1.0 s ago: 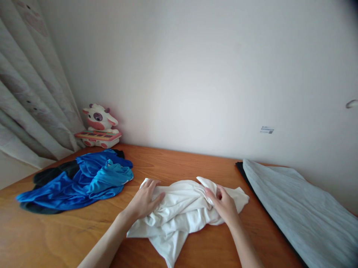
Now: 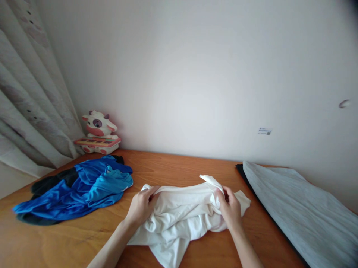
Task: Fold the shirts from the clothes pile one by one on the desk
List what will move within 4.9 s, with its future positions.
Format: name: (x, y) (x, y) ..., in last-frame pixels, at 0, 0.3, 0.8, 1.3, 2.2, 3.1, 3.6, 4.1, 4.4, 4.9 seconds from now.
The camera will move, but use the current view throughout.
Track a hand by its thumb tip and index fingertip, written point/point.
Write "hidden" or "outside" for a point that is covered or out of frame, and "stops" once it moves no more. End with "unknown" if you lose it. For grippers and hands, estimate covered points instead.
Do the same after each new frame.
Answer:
white T-shirt with dark print: (183, 216) (184, 211) (185, 213) (186, 218) (183, 223) (184, 207) (192, 200) (214, 213) (203, 217) (177, 217)
left hand: (157, 193)/(161, 190) (151, 183)/(153, 181) (149, 181)/(151, 185) (166, 208)/(172, 200) (164, 217)/(165, 215) (160, 187)/(159, 203) (167, 204)/(168, 195) (165, 197)/(165, 190) (173, 206)/(172, 206) (161, 188)/(161, 192)
right hand: (218, 188)/(218, 188) (226, 185)/(227, 193) (232, 191)/(235, 193) (222, 195)/(226, 205) (203, 216)/(206, 205) (204, 191)/(201, 194) (189, 211)/(186, 204) (230, 189)/(240, 185) (199, 198)/(202, 198) (211, 189)/(204, 192)

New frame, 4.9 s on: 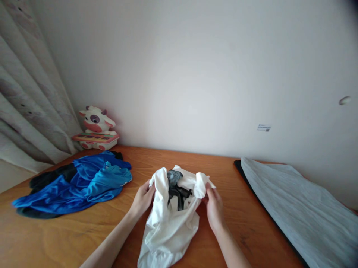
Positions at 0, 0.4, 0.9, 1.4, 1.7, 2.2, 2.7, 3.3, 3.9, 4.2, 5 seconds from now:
white T-shirt with dark print: (175, 211) (168, 205) (179, 218) (191, 210) (185, 211) (191, 212) (189, 210) (192, 214) (198, 205) (191, 204) (181, 230)
right hand: (208, 184)/(202, 187) (221, 187)/(225, 183) (190, 208)/(183, 200) (202, 201)/(202, 189) (200, 203)/(198, 197) (224, 186)/(230, 189) (216, 187)/(214, 185) (203, 201)/(206, 198) (219, 185)/(221, 188) (218, 187)/(222, 189) (195, 197)/(189, 185)

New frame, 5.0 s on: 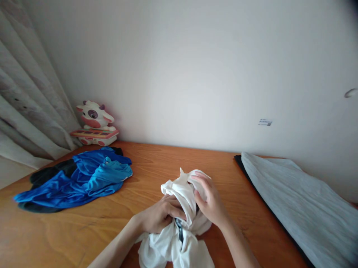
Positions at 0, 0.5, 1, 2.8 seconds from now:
white T-shirt with dark print: (182, 222) (182, 221) (180, 221) (182, 213)
left hand: (177, 218)/(193, 226) (153, 181)/(155, 177) (154, 186)/(150, 186) (137, 167)/(141, 173)
right hand: (195, 191)/(190, 179) (201, 197)/(207, 210) (199, 198)/(202, 201) (224, 183)/(224, 182)

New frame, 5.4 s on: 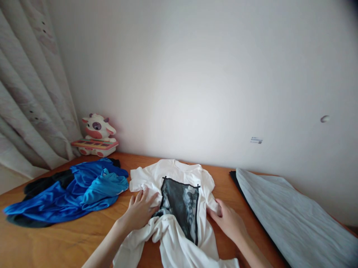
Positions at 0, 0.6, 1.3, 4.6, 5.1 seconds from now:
white T-shirt with dark print: (177, 212) (184, 209) (186, 214) (179, 231) (184, 220)
left hand: (155, 208)/(158, 195) (154, 205)/(161, 197) (155, 183)/(155, 185) (136, 203)/(140, 203) (153, 190)/(155, 186)

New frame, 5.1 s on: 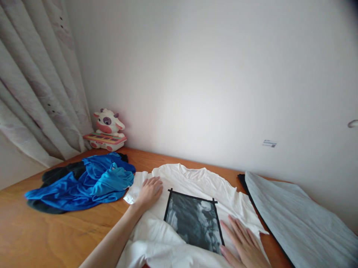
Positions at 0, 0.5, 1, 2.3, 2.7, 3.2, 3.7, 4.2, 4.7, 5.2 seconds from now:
white T-shirt with dark print: (190, 220) (186, 214) (185, 209) (187, 211) (188, 213) (189, 217) (188, 218) (192, 217) (193, 214) (196, 214)
left hand: (160, 186)/(162, 182) (136, 181)/(136, 182) (145, 176)/(141, 177) (151, 198)/(157, 186) (153, 209)/(159, 201) (160, 195)/(156, 200) (152, 192)/(151, 194) (168, 178)/(170, 174) (170, 177)/(171, 176) (172, 180)/(173, 173)
right hand: (225, 249)/(222, 225) (179, 205)/(180, 193) (166, 181)/(165, 180) (172, 178)/(174, 182) (173, 181)/(176, 180) (175, 189)/(177, 183) (179, 199)/(177, 190) (179, 191)/(180, 188) (156, 219)/(158, 214) (164, 212)/(165, 211)

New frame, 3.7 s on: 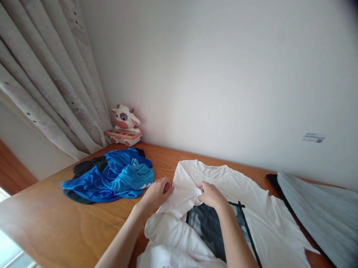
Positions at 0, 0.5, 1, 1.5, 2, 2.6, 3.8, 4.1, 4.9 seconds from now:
white T-shirt with dark print: (211, 222) (215, 219) (218, 218) (220, 218) (216, 218) (216, 222) (214, 221) (218, 224) (215, 220)
left hand: (170, 189)/(169, 191) (186, 175)/(187, 170) (188, 174)/(189, 173) (189, 177)/(190, 170) (189, 182)/(191, 179) (193, 202)/(195, 194) (190, 197)/(188, 181) (187, 195)/(188, 180) unknown
right hand: (199, 198)/(196, 188) (198, 189)/(199, 186) (177, 219)/(178, 213) (185, 212)/(185, 211) (204, 191)/(206, 196) (209, 193)/(207, 193) (198, 201)/(198, 187) (213, 229)/(207, 214) (298, 229)/(302, 237)

